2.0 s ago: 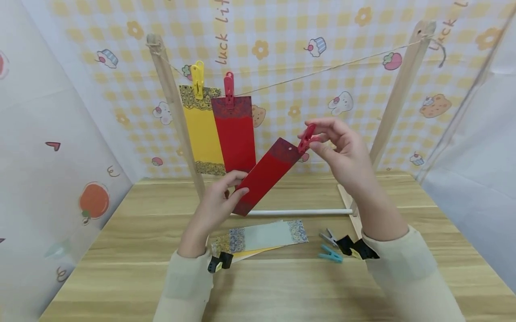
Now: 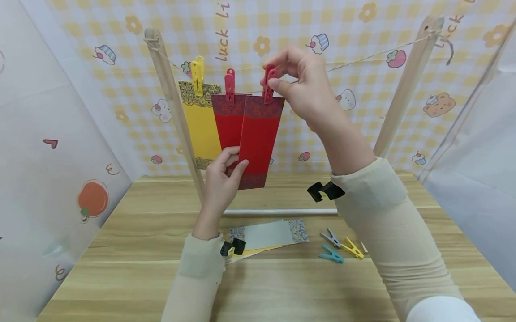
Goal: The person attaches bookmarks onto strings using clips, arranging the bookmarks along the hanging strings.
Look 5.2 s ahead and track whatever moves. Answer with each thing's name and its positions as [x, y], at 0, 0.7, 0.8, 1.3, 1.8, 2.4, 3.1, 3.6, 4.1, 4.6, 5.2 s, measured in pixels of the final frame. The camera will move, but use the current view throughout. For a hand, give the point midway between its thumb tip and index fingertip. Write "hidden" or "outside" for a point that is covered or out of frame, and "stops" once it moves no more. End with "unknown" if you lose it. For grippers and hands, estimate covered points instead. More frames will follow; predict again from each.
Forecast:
pale blue bookmark: [268, 234] [268, 234] [268, 234] [268, 234] [268, 234] [268, 234] [268, 234] [264, 241] [265, 243] [267, 245] [271, 244]
left hand: [245, 156] [246, 155] [246, 156] [247, 161] [241, 179] [243, 200] [246, 220] [248, 229] [250, 235] [252, 239] [253, 238]
right hand: [263, 72] [258, 75] [259, 76] [287, 79] [318, 147] [325, 206] [317, 252] [320, 263] [327, 264] [324, 258] [320, 249]

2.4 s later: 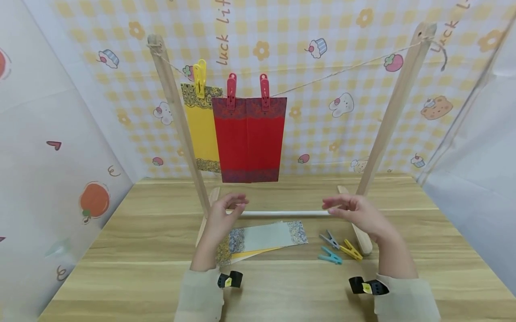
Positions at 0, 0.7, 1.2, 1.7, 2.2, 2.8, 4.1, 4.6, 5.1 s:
light blue clip: [331, 257] [331, 257] [331, 260] [333, 262] [334, 260] [332, 253] [330, 241] [330, 239] [329, 237]
left hand: [243, 202] [246, 222] [248, 230] [250, 237] [252, 240] [253, 240] [255, 237] [254, 236] [254, 231]
right hand: [324, 207] [316, 253] [320, 264] [326, 265] [324, 259] [320, 250] [318, 237] [316, 233] [316, 232]

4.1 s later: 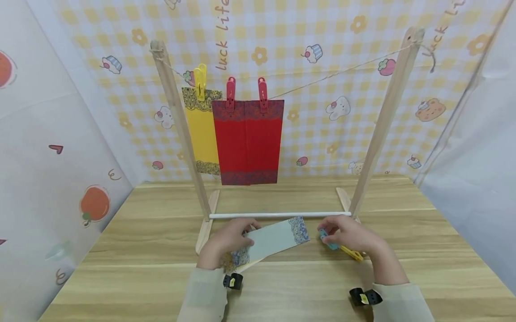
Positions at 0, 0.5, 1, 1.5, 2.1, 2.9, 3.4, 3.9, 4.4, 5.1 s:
pale blue bookmark: [270, 240] [270, 239] [272, 235] [274, 227] [276, 217] [278, 204] [277, 188] [279, 170] [284, 157] [286, 145]
light blue clip: [328, 240] [329, 238] [327, 236] [325, 231] [323, 222] [317, 216] [312, 195] [309, 165] [306, 128] [301, 82]
left hand: [255, 238] [253, 237] [254, 232] [254, 228] [256, 221] [253, 214] [252, 202] [256, 190] [263, 180] [265, 171]
right hand: [317, 237] [315, 233] [315, 232] [315, 228] [316, 218] [313, 213] [310, 193] [312, 160] [310, 123] [305, 69]

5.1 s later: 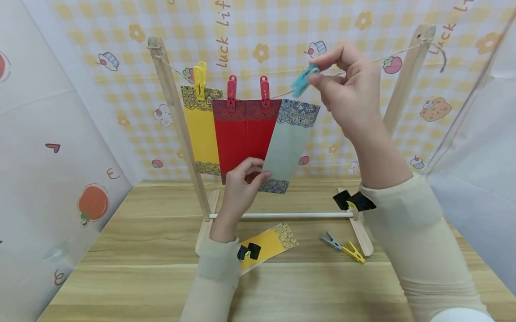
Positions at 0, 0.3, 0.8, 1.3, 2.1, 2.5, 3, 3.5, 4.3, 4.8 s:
light blue clip: [305, 80] [303, 77] [301, 91] [298, 90] stops
left hand: [267, 172] [267, 170] [268, 169] [271, 169] [266, 192] [258, 208] [252, 222] [251, 226] [252, 241] [254, 247]
right hand: [310, 68] [306, 62] [300, 79] [294, 79] [329, 113] [335, 176] [342, 215] [340, 242] [345, 256] [347, 256]

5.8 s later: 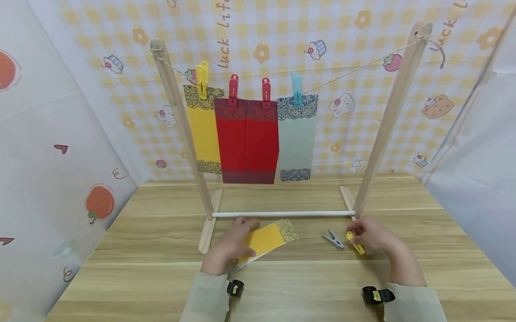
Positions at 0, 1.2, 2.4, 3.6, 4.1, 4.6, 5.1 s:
yellow bookmark: [263, 242] [265, 244] [269, 251] [293, 209] [298, 190] [308, 170] [309, 155]
yellow clip: [356, 242] [349, 229] [343, 217] [334, 161] [342, 128] [341, 88] [335, 66]
left hand: [255, 240] [257, 242] [266, 244] [282, 209] [285, 193] [291, 177] [293, 162]
right hand: [349, 238] [343, 226] [336, 215] [331, 158] [340, 123] [340, 79] [336, 57]

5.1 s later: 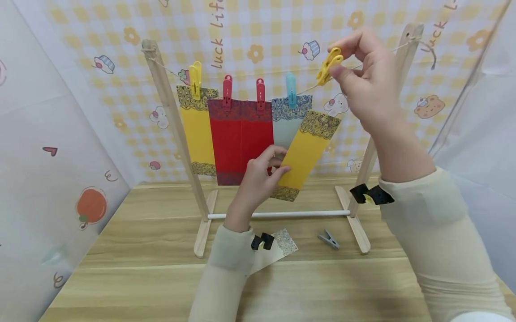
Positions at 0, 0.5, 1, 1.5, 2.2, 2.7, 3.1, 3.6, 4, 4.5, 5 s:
yellow bookmark: [304, 156] [309, 149] [310, 142] [310, 140] [317, 134] stops
yellow clip: [329, 66] [331, 70] [326, 82] [324, 86] [321, 82] stops
cream bookmark: [268, 253] [268, 253] [268, 253] [268, 253] [268, 253] [268, 253] [268, 253] [268, 253] [254, 262] [258, 259] [261, 261]
grey clip: [329, 240] [329, 240] [329, 240] [329, 240] [329, 240] [329, 240] [329, 240] [329, 240] [326, 240] [328, 243] [339, 248]
left hand: [288, 163] [294, 157] [295, 152] [294, 150] [284, 171] [273, 191] [259, 208] [256, 228] [256, 243] [260, 251] [259, 254]
right hand: [330, 57] [329, 59] [324, 73] [320, 78] [331, 83] [344, 154] [331, 206] [322, 227] [321, 238] [326, 248] [334, 250]

